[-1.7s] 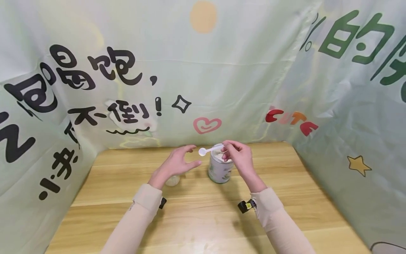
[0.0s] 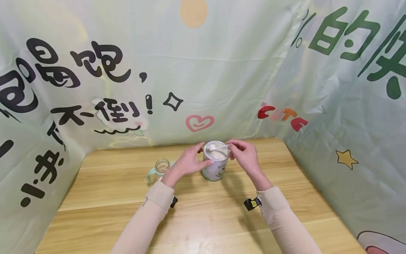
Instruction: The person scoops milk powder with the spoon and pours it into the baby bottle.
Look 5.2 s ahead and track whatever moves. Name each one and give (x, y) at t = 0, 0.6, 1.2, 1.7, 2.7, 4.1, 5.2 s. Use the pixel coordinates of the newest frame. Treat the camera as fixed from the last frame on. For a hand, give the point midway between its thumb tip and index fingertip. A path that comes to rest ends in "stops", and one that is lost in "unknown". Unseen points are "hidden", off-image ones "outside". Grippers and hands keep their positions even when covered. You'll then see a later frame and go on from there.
right hand: (232, 145) (227, 151) (228, 153) (229, 152) (226, 148) (231, 144) (233, 143)

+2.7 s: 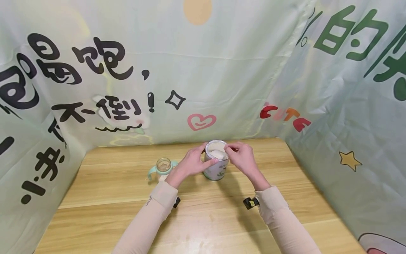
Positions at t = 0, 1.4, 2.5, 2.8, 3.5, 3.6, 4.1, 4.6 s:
small white plastic measuring spoon: (225, 153) (223, 148) (224, 148) (224, 147) (223, 144) (222, 143) (215, 143) (206, 144)
left hand: (217, 152) (218, 152) (218, 153) (218, 153) (216, 150) (215, 150) (206, 148) (193, 148)
right hand: (228, 148) (233, 143) (236, 143) (239, 142) (238, 139) (238, 139) (230, 138) (221, 139)

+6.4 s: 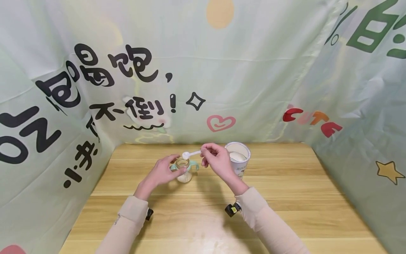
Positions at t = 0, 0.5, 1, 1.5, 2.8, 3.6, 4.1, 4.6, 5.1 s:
right hand: (204, 150) (201, 153) (201, 155) (201, 155) (201, 157) stops

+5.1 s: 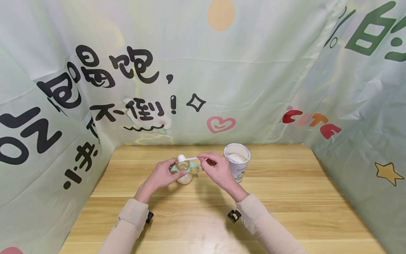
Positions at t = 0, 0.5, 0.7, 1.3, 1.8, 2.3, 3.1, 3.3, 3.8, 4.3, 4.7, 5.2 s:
small white plastic measuring spoon: (190, 159) (190, 157) (191, 157) (200, 151) (213, 149) (225, 146) (242, 147) (242, 147) (243, 150) (241, 151) (241, 152) (240, 157)
left hand: (187, 166) (187, 165) (187, 163) (197, 155) (205, 153) (213, 153) (226, 153) (228, 153) (234, 154) stops
right hand: (203, 160) (204, 158) (205, 157) (213, 153) (227, 148) (240, 144) (256, 145) (258, 146) (256, 149) (251, 150) (249, 152) (248, 155)

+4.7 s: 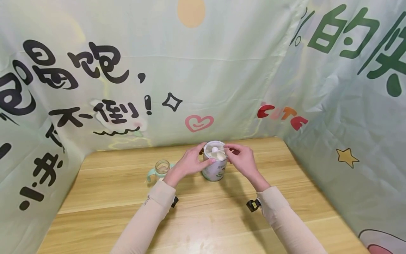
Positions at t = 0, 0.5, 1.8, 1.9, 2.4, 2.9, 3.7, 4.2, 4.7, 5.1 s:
small white plastic measuring spoon: (220, 150) (220, 154) (221, 156) (222, 155) (222, 151) (221, 148) (220, 147) (219, 146) (214, 145) (208, 144)
left hand: (215, 152) (215, 152) (215, 152) (216, 152) (215, 152) (215, 152) (215, 152) (211, 150) (205, 149) (194, 149)
right hand: (228, 149) (227, 152) (226, 149) (228, 147) (234, 144) (235, 144) (237, 144) (235, 142) (230, 142) (225, 141)

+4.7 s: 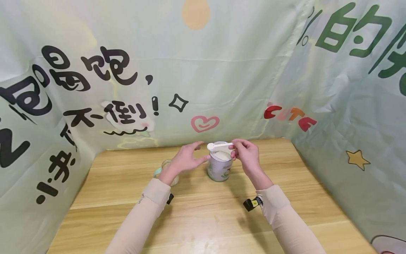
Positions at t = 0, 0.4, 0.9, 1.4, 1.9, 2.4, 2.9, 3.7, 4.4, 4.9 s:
small white plastic measuring spoon: (219, 145) (214, 145) (205, 146) (198, 148) (192, 149) (186, 153) (181, 154) (178, 155) stops
left hand: (210, 149) (200, 149) (190, 152) (184, 157) (180, 160) (176, 163) (175, 165) stops
right hand: (236, 142) (230, 141) (220, 142) (213, 144) (207, 145) (199, 147) (194, 149) (191, 151) (189, 152) (189, 154)

